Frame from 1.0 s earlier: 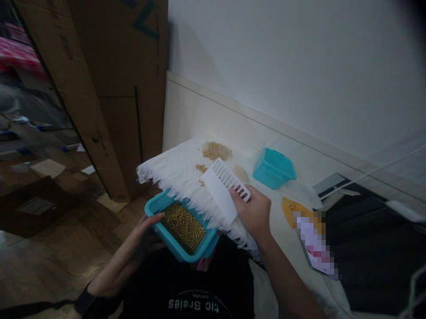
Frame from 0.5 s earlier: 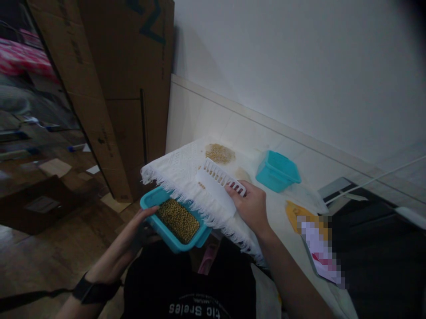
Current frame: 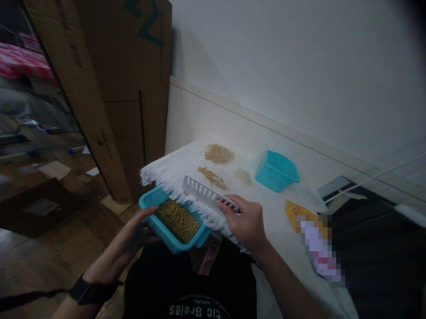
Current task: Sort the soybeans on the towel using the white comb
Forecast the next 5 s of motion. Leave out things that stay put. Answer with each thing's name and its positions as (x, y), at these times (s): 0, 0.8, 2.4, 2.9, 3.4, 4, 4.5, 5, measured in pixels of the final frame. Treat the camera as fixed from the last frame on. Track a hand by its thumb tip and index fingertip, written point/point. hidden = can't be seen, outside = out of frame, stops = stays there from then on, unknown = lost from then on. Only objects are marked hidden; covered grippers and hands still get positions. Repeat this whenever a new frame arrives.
white plastic comb: (208, 200) (244, 204) (239, 178) (235, 180) (232, 183) (234, 184) (231, 186) (229, 189)
teal plastic tub of soybeans: (174, 221) (186, 232) (199, 235) (197, 235) (199, 237) stops
small pile of loose soybeans: (212, 177) (212, 177) (220, 182) (219, 185) (218, 189) (220, 192) (221, 197) (222, 198)
left hand: (159, 209)/(161, 206) (169, 218)/(170, 213) (182, 218)/(180, 219) (181, 219)/(178, 217) (183, 221)/(182, 219) stops
right hand: (220, 202)/(215, 203) (255, 206)/(256, 211) (247, 182)/(247, 186) (243, 184)/(244, 188) (241, 185)/(241, 185) (242, 185)/(244, 188) (241, 188)/(243, 189) (240, 189)/(243, 191)

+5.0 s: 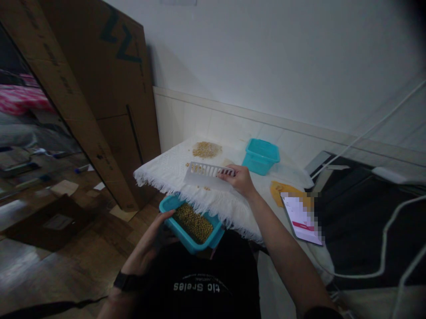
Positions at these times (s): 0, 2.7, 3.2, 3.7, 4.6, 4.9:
white plastic comb: (208, 176) (226, 186) (226, 187) (223, 188) (217, 190) (221, 186)
small pile of loose soybeans: (203, 184) (195, 172) (194, 172) (193, 171) stops
right hand: (217, 175)/(222, 177) (236, 187)/(235, 190) (236, 187)/(236, 190) (234, 187)/(235, 191) (228, 189)/(227, 192) (232, 186)/(232, 189)

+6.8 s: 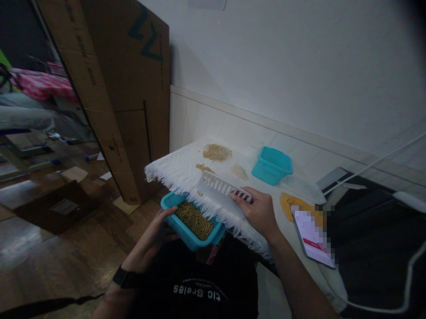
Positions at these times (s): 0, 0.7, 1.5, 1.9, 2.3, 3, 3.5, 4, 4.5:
white plastic comb: (222, 193) (227, 183) (223, 185) (218, 181) (209, 184) (221, 180) (216, 180) (208, 188) (233, 177)
teal plastic tub of soybeans: (193, 221) (191, 219) (188, 218) (184, 216) stops
left hand: (178, 207)/(177, 206) (176, 206)/(175, 204) (174, 205)/(172, 204) (170, 203)/(167, 203) (166, 200)/(164, 202) stops
right hand: (233, 195)/(232, 197) (236, 184)/(237, 189) (232, 186)/(233, 191) (226, 183)/(227, 187) (218, 185)/(217, 187) (229, 180)/(229, 183) (224, 180)/(224, 184) (219, 188)/(217, 190) (240, 178)/(241, 182)

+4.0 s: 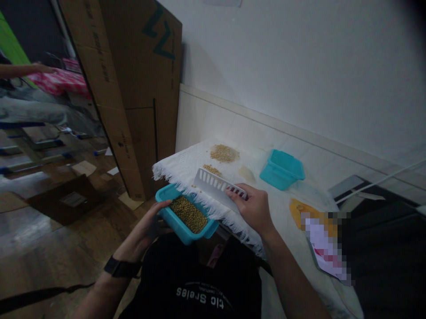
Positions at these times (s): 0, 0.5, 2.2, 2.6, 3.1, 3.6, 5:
white plastic comb: (217, 190) (243, 179) (239, 196) (238, 194) (237, 194) (233, 196) (229, 191)
right hand: (228, 191)/(226, 192) (251, 181)/(251, 185) (251, 197)/(249, 200) (248, 197)/(247, 201) (247, 198)/(245, 202) (245, 200)/(243, 205) (239, 195)/(238, 199)

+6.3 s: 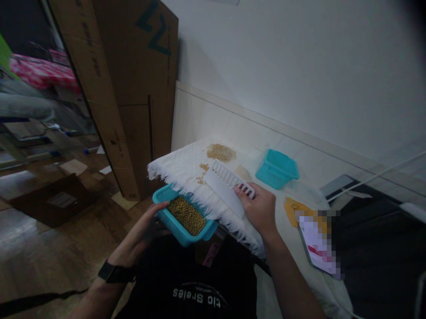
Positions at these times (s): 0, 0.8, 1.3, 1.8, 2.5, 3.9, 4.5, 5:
white plastic comb: (228, 186) (223, 186) (219, 187) (219, 188) (216, 188) (216, 182) (209, 183) (203, 186)
teal plastic tub of soybeans: (185, 216) (185, 216) (184, 216) (183, 215) (180, 213) (181, 213) (176, 210) (176, 209)
small pile of loose soybeans: (203, 172) (201, 174) (200, 175) (200, 177) (198, 179) (194, 181) (204, 171) (208, 169)
left hand: (170, 203)/(170, 201) (170, 203)/(168, 203) (169, 203)/(167, 202) (169, 202)/(167, 202) (168, 201)/(164, 201) (166, 200)/(164, 201) (162, 198)/(160, 200) (163, 197)/(163, 198)
right hand: (236, 187)/(235, 191) (232, 187)/(231, 192) (229, 189)/(228, 194) (229, 190)/(228, 196) (225, 191)/(224, 196) (223, 178)/(224, 185) (216, 182)/(215, 188) (211, 187)/(210, 192)

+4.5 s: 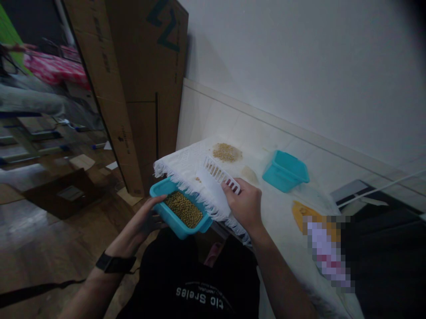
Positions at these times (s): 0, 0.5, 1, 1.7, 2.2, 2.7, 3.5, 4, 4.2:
white plastic comb: (217, 183) (211, 187) (228, 187) (248, 187) (254, 178) (256, 173) (238, 174) (237, 178) (237, 180)
teal plastic tub of soybeans: (181, 209) (182, 209) (185, 212) (190, 217) (190, 218) (190, 217) (189, 217) (192, 219) (193, 220)
right hand: (224, 183)/(223, 189) (219, 188)/(218, 193) (239, 185)/(239, 190) (259, 187)/(260, 189) (262, 175)/(263, 177) (264, 172)/(265, 175) (245, 176)/(246, 177) (245, 179)/(244, 179) (245, 182)/(244, 182)

